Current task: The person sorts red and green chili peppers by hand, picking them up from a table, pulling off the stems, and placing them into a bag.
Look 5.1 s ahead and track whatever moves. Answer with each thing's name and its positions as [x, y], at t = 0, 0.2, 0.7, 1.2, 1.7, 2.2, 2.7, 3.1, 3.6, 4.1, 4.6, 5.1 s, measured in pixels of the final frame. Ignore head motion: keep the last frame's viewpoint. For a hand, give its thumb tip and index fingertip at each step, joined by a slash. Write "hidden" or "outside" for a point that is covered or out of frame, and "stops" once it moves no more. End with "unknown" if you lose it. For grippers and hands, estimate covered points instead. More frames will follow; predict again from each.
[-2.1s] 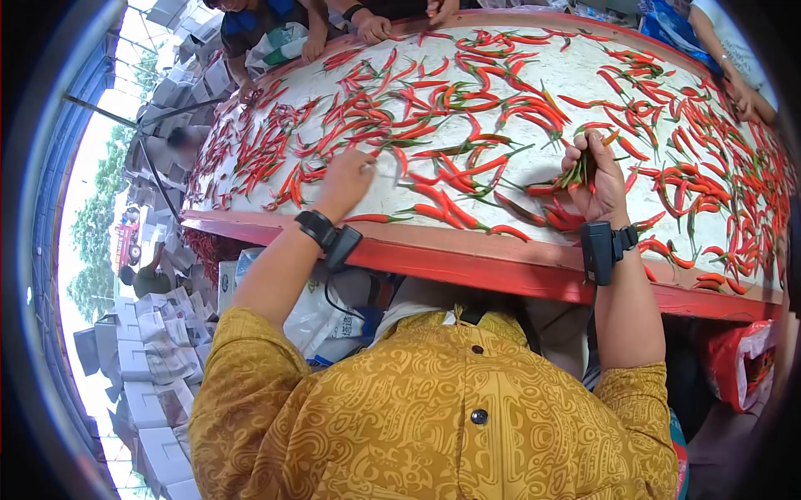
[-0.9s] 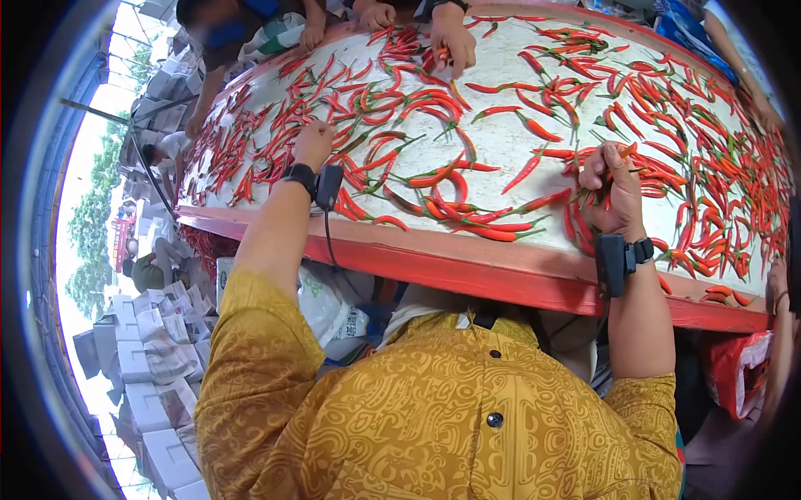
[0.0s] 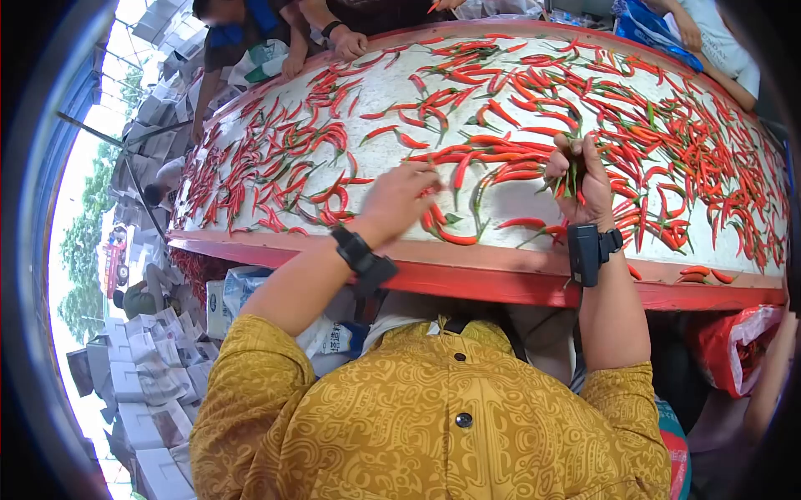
bunch of red and green chili peppers: [572, 172] [586, 174] [638, 187] [665, 202] [710, 208] [733, 219] [744, 227] [756, 229] [769, 239] [776, 245] [790, 251] hidden
left hand: [431, 197]/[436, 180] [401, 157]/[400, 147] [470, 121]/[463, 118] [662, 183]/[664, 173] [573, 116]/[563, 112] [611, 124]/[605, 121] [742, 212]/[739, 200] [575, 113]/[569, 101] [601, 130]/[596, 123] [779, 240]/[781, 234] [791, 238]/[787, 238] [762, 339]/[757, 333]
right hand: [591, 137]/[578, 147] [603, 140]/[591, 141] [647, 150]/[637, 151] [668, 175]/[654, 178] [714, 183]/[704, 178] [736, 195]/[729, 194] [747, 209]/[740, 206] [758, 210]/[754, 208] [771, 217]/[768, 217] [779, 235]/[773, 232] [791, 236]/[789, 237] unknown

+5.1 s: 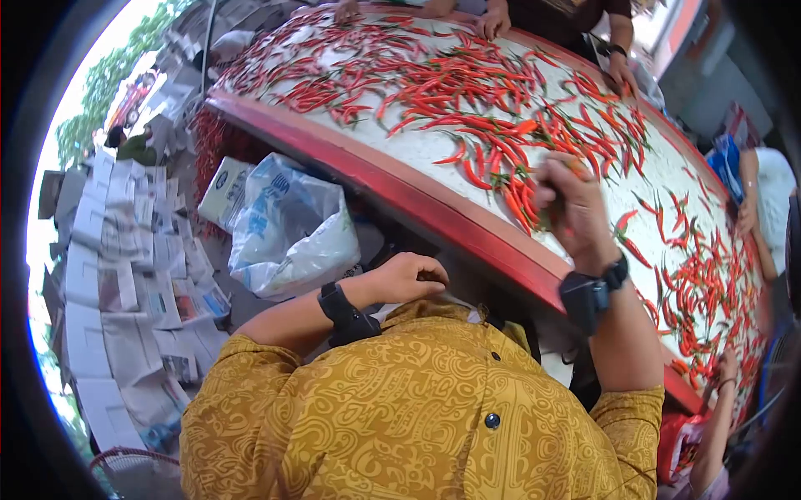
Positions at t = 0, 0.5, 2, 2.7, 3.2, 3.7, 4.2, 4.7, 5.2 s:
left hand: [442, 294]/[444, 286] [375, 288]/[378, 285] [439, 290]/[439, 270] [636, 237]/[634, 225] [634, 231]/[624, 223] [560, 362]/[553, 355] [712, 373]/[714, 365] [734, 366]/[741, 357] [728, 380]/[736, 371]
right hand: [554, 160]/[545, 158] [355, 210]/[344, 195] [733, 331]/[729, 325] [743, 350]/[739, 343] [745, 357]/[739, 352] [754, 381]/[752, 375] [755, 384]/[755, 375] [756, 391]/[756, 384] [757, 397]/[757, 391]

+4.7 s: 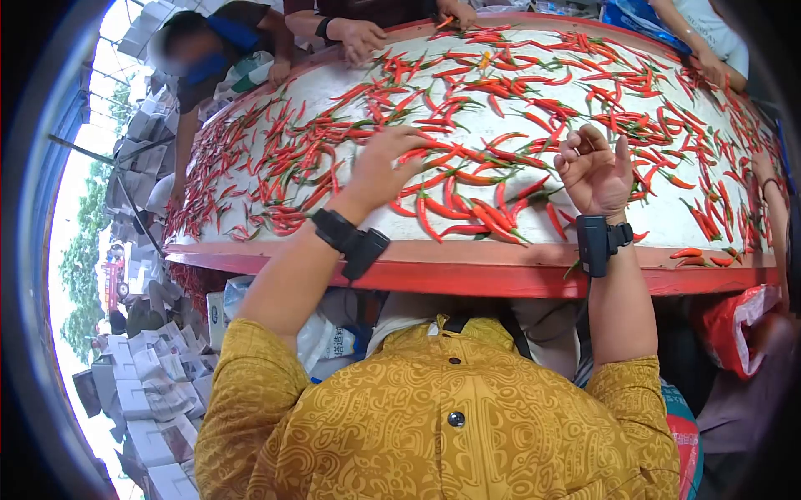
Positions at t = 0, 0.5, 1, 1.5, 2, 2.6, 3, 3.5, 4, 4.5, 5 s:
left hand: [418, 167]/[421, 144] [460, 192]/[469, 164] [537, 176]/[543, 154] [571, 186]/[574, 161] [654, 186]/[653, 157] [661, 159]/[661, 141] [667, 175]/[665, 165] [704, 134]/[700, 129] [712, 122]/[707, 116] [708, 130]/[702, 122] [790, 236]/[791, 233]
right hand: [629, 138]/[588, 127] [677, 150]/[647, 137] [709, 160]/[685, 147] [734, 171]/[717, 160] [752, 179]/[739, 169] [767, 187]/[757, 181] [776, 193]/[767, 188] [782, 198]/[776, 195] unknown

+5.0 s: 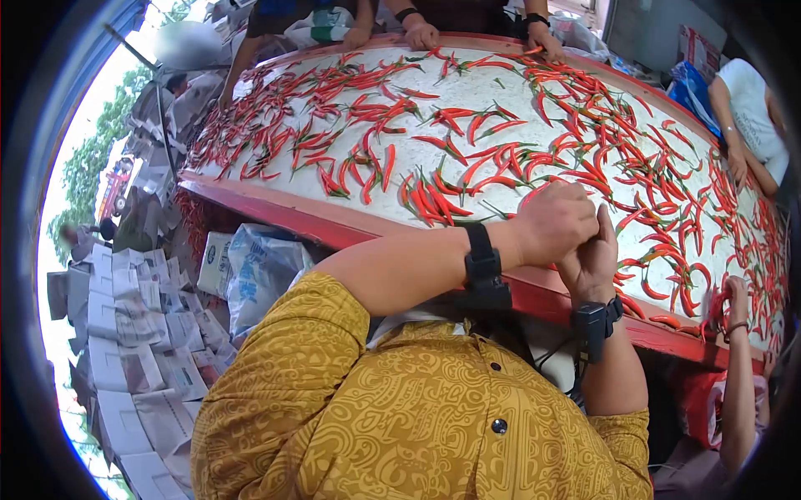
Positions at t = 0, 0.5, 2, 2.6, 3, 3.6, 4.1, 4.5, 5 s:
left hand: [583, 237]/[591, 231] [466, 211]/[468, 188] [639, 243]/[637, 225] [591, 208]/[590, 199] [754, 294]/[754, 288] [721, 284]/[723, 259] [732, 319]/[736, 310] [748, 309]/[753, 297] unknown
right hand: [603, 205]/[574, 191] [675, 219]/[669, 206] [739, 264]/[734, 273] [747, 276]/[744, 275] [755, 287]/[751, 280] [765, 289]/[762, 286] [767, 290]/[766, 288] [772, 296]/[770, 292] unknown

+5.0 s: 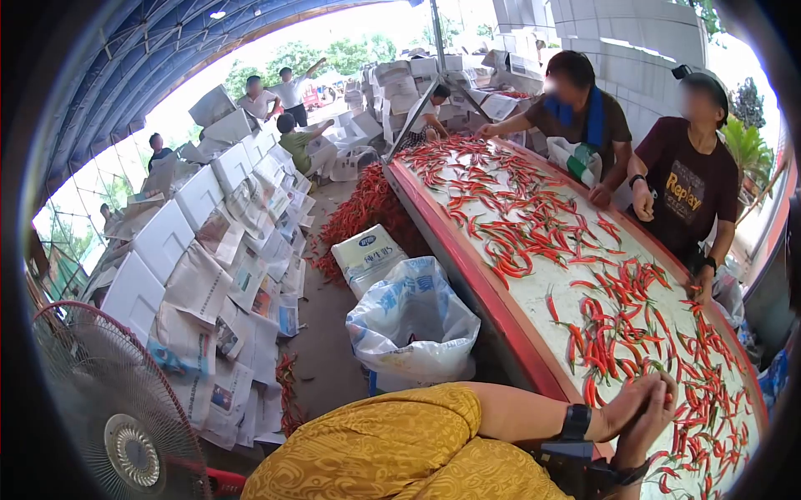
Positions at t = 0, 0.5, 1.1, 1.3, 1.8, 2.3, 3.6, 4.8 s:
left hand: [656, 381]/[665, 385] [638, 395]/[650, 398] [399, 296]/[407, 303] [418, 326]/[415, 323] [621, 467]/[629, 449] outside/[659, 496] unknown
right hand: [664, 385]/[658, 380] [647, 401]/[643, 391] [691, 474]/[696, 456] [699, 487]/[704, 469] outside/[683, 497] unknown

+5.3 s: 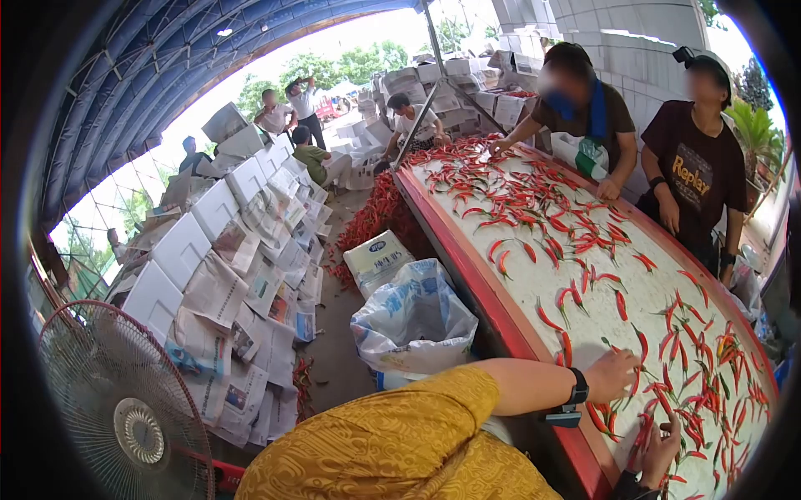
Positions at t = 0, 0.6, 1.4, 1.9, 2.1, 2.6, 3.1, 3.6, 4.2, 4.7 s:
red chili pepper: hidden hidden [665, 489] [693, 495] [695, 477] hidden hidden hidden hidden hidden
left hand: [619, 400]/[630, 383] [623, 390]/[635, 380] [659, 489]/[665, 481] [690, 490]/[693, 483] [694, 470]/[693, 463] [657, 499]/[662, 488] [720, 412]/[718, 400] [696, 470]/[694, 457] unknown
right hand: [659, 428]/[671, 417] [662, 468]/[665, 462] outside unknown

